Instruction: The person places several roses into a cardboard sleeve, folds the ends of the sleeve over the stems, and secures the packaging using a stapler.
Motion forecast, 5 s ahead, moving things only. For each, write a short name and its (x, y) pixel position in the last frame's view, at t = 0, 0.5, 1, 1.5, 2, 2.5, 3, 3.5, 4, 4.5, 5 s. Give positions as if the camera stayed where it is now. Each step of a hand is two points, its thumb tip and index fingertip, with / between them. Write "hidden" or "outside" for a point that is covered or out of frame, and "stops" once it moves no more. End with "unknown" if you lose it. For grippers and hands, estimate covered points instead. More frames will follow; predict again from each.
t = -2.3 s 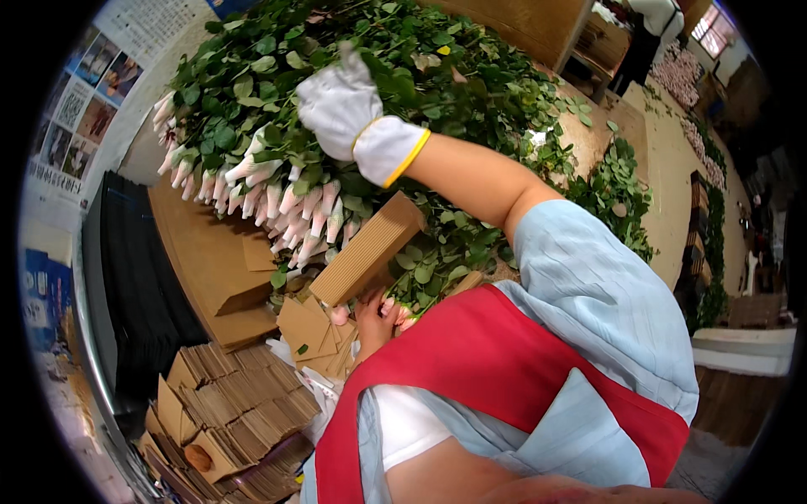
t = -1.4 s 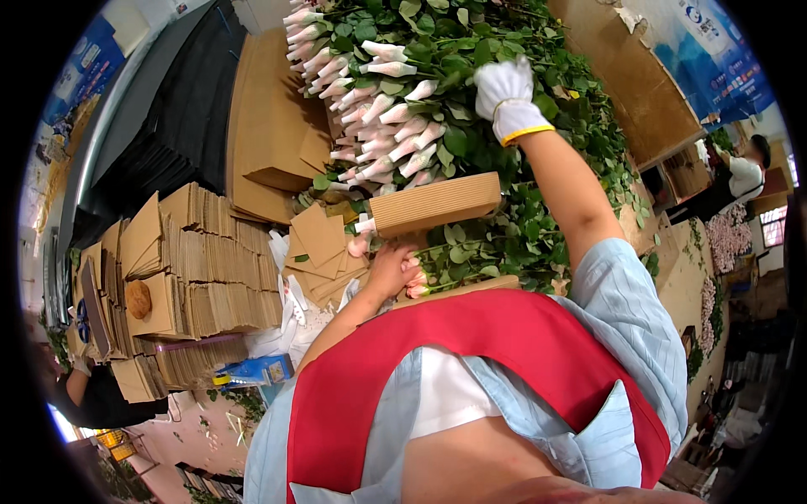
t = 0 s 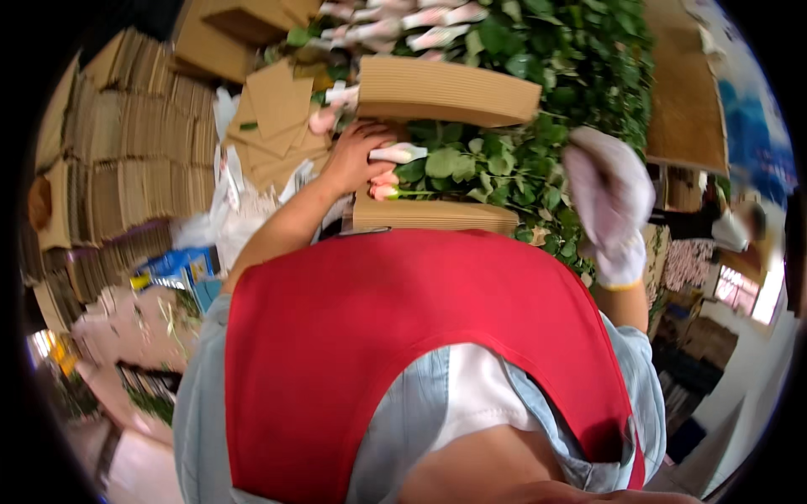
pink rose with leafy stem: (460, 159) (408, 150) (399, 129) (404, 131) (428, 128) (428, 128) (428, 128) (428, 128) (428, 128) (428, 128) hidden
large corrugated cardboard sheet: hidden hidden hidden hidden hidden hidden hidden hidden outside hidden (468, 57)
left hand: (384, 167)/(390, 140) (393, 167)/(389, 148) (384, 164)/(394, 148) (384, 161)/(393, 144) (355, 193)/(353, 178) (387, 192)/(389, 158) (391, 187)/(389, 153) (388, 190)/(388, 155) (396, 185)/(396, 154) (393, 176)/(392, 146) (386, 152)/(376, 166)
right hand: (558, 161)/(556, 136) (425, 148)/(429, 143) (427, 139)/(411, 120) (442, 151)/(422, 130) (432, 189)/(427, 164) (411, 188)/(421, 180) (401, 197)/(415, 193) (425, 179)/(422, 164) (265, 7)/outside outside (409, 167)/(400, 141)

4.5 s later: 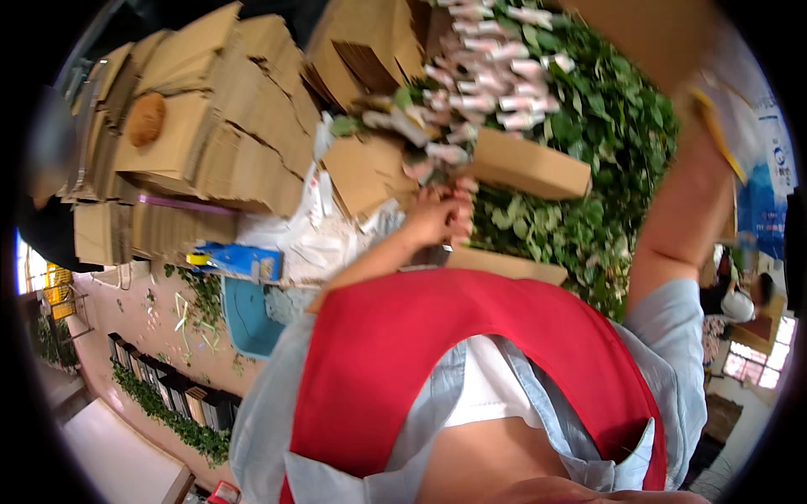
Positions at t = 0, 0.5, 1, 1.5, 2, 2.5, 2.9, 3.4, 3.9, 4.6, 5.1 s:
large corrugated cardboard sheet: (643, 38) (553, 148) (529, 141) (518, 171) (515, 186) (527, 175) stops
small flat cardboard card: (362, 173) (362, 173) (362, 173) (356, 178) (566, 221) (508, 207) (518, 200) (548, 198) stops
left hand: (462, 231)/(466, 205) (462, 209)/(449, 220) (464, 251)/(481, 205) (470, 244)/(488, 203) (464, 253)/(491, 213) (443, 240)/(455, 216) (435, 234)/(422, 247) (452, 248)/(480, 204) (455, 247)/(455, 243) (459, 235)/(463, 235) (446, 254)/(454, 237)
right hand: (564, 67)/(562, 43) (492, 224)/(488, 201) (500, 211)/(495, 194) (380, 182)/(367, 170) (600, 201)/(585, 188) (490, 204)/(492, 209) (486, 202)/(488, 210) (484, 206)/(486, 206) (600, 141)/(603, 142) (593, 278)/(586, 270) (653, 104)/(654, 97)

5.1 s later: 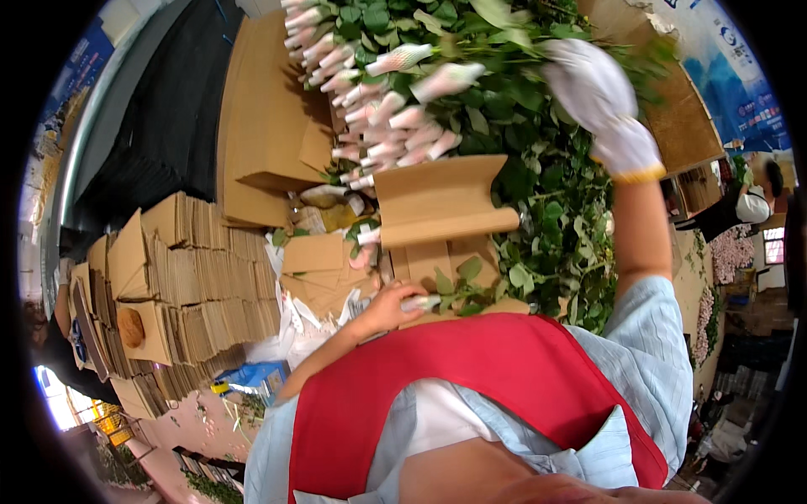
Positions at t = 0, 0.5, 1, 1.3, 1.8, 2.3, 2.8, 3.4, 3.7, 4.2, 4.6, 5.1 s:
pink rose with leafy stem: (511, 69) (475, 277) (457, 284) (459, 283) (468, 282) stops
pink rose with leafy stem: (473, 50) (460, 252) (446, 259) (448, 255) (477, 257) (469, 265) stops
pink rose with leafy stem: hidden hidden hidden hidden hidden hidden (538, 194) (481, 243) (482, 242) (450, 246) stops
white mesh bud sleeve: (401, 58) (398, 260) (384, 264) (393, 255) (424, 268) (421, 272) (429, 269) (429, 269) (429, 269) (429, 269) (416, 268) (318, 269)
white mesh bud sleeve: (446, 82) (427, 192) (409, 289) (414, 284) (424, 287) (424, 287) (424, 287) (424, 287) (424, 287) (424, 287) (415, 283) hidden
left hand: (422, 312)/(424, 294) (424, 306)/(431, 291) (423, 316)/(425, 302) (425, 313)/(431, 298) (426, 312)/(429, 282) (418, 296)/(422, 281) (423, 288)/(419, 254) (425, 295)/(429, 265) (423, 289)/(433, 261) (416, 277)/(408, 255) (393, 252)/(389, 250) (420, 309)/(412, 302)
right hand: (559, 71)/(557, 62) (522, 251)/(512, 231) (455, 273)/(459, 259) (461, 263)/(468, 256) (492, 264)/(497, 259) (533, 222)/(536, 207) (577, 226)/(571, 206) (532, 249)/(538, 242) (543, 246)/(548, 236) (461, 291)/(443, 254) (455, 284)/(440, 261) (455, 289)/(443, 260)

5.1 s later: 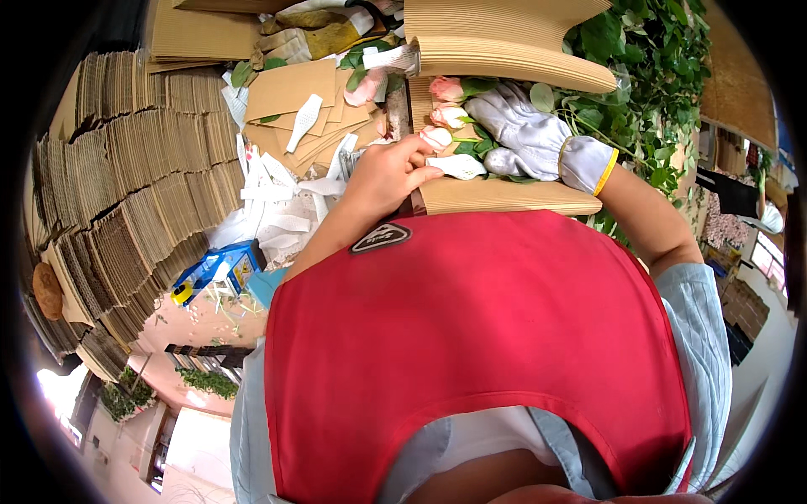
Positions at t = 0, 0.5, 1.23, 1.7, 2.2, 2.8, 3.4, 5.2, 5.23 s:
pink rose with leafy stem: (504, 170) (504, 170) (482, 170) (504, 167) stops
pink rose with leafy stem: (485, 140) (485, 140) (483, 154) (501, 149) stops
left hand: (437, 173)/(426, 163) (391, 164)/(398, 139) (449, 173)/(456, 146) (450, 168)/(462, 137) (433, 142)/(441, 120) (439, 147)/(448, 115) (431, 138)/(441, 106) (437, 134)/(437, 98) (436, 134)/(432, 98)
right hand: (488, 152)/(478, 111) (490, 148)/(477, 110) (504, 167)/(491, 153) (475, 112)/(486, 106) (503, 126)/(509, 120) unknown

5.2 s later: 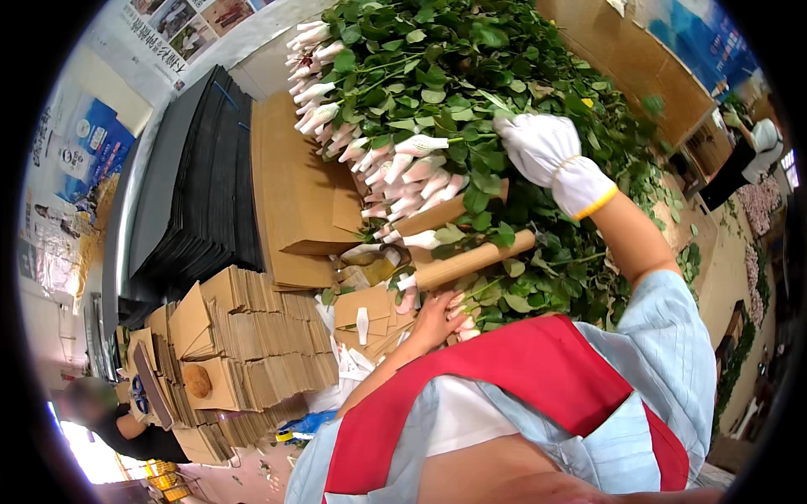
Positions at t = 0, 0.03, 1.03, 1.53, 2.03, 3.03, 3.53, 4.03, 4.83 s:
large corrugated cardboard sheet: (473, 260) (473, 260) (473, 260) (473, 260) (473, 260) (473, 260) (473, 260) (473, 260) (452, 210)
pink rose with leafy stem: (485, 139) (483, 138) (507, 185) (498, 299) (521, 285) (489, 286) (490, 287) (498, 277) (498, 277)
white mesh bud sleeve: (421, 145) (417, 143) (368, 226) (469, 315) (470, 300) (389, 341) stops
left hand: (463, 316)/(456, 291) (463, 316)/(453, 292) (458, 316)/(456, 294) (463, 308)/(463, 286) (454, 298)/(465, 294) (438, 341)/(434, 321) (478, 328)/(469, 304) (473, 327)/(465, 302) (470, 324)/(461, 298)
right hand: (518, 155)/(508, 145) (518, 161)/(508, 149) (601, 163)/(584, 161) (498, 308)/(499, 298) (527, 285)/(521, 279) (495, 291)/(467, 275) (476, 291)/(458, 281) (555, 229)/(558, 223) (522, 139)/(514, 153)

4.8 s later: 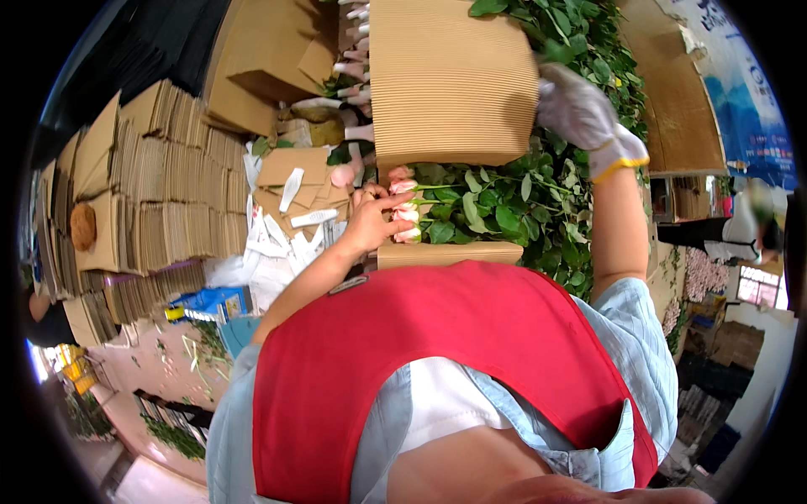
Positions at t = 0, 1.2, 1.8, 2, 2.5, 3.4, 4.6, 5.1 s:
large corrugated cardboard sheet: (451, 88) (433, 214) (440, 217) (416, 202) (465, 229) (441, 215) stops
white mesh bud sleeve: (291, 188) (291, 188) (266, 176) (481, 268) (471, 239) (461, 212) hidden hidden
small flat cardboard card: (291, 166) (291, 166) (270, 150) (441, 224) (419, 205) (419, 199) stops
left hand: (407, 226)/(408, 195) (394, 256)/(401, 235) (397, 242)/(399, 235) (394, 247)/(400, 236) (387, 270)/(396, 251) (400, 228)/(419, 219) (404, 240)/(411, 227) (392, 248)/(403, 240)
right hand: (555, 65)/(538, 73) (469, 266)/(454, 236) (299, 141)/(310, 139) (469, 212)/(449, 192) (426, 211)/(437, 218) (468, 225)/(469, 199) (510, 159)/(516, 150) outside

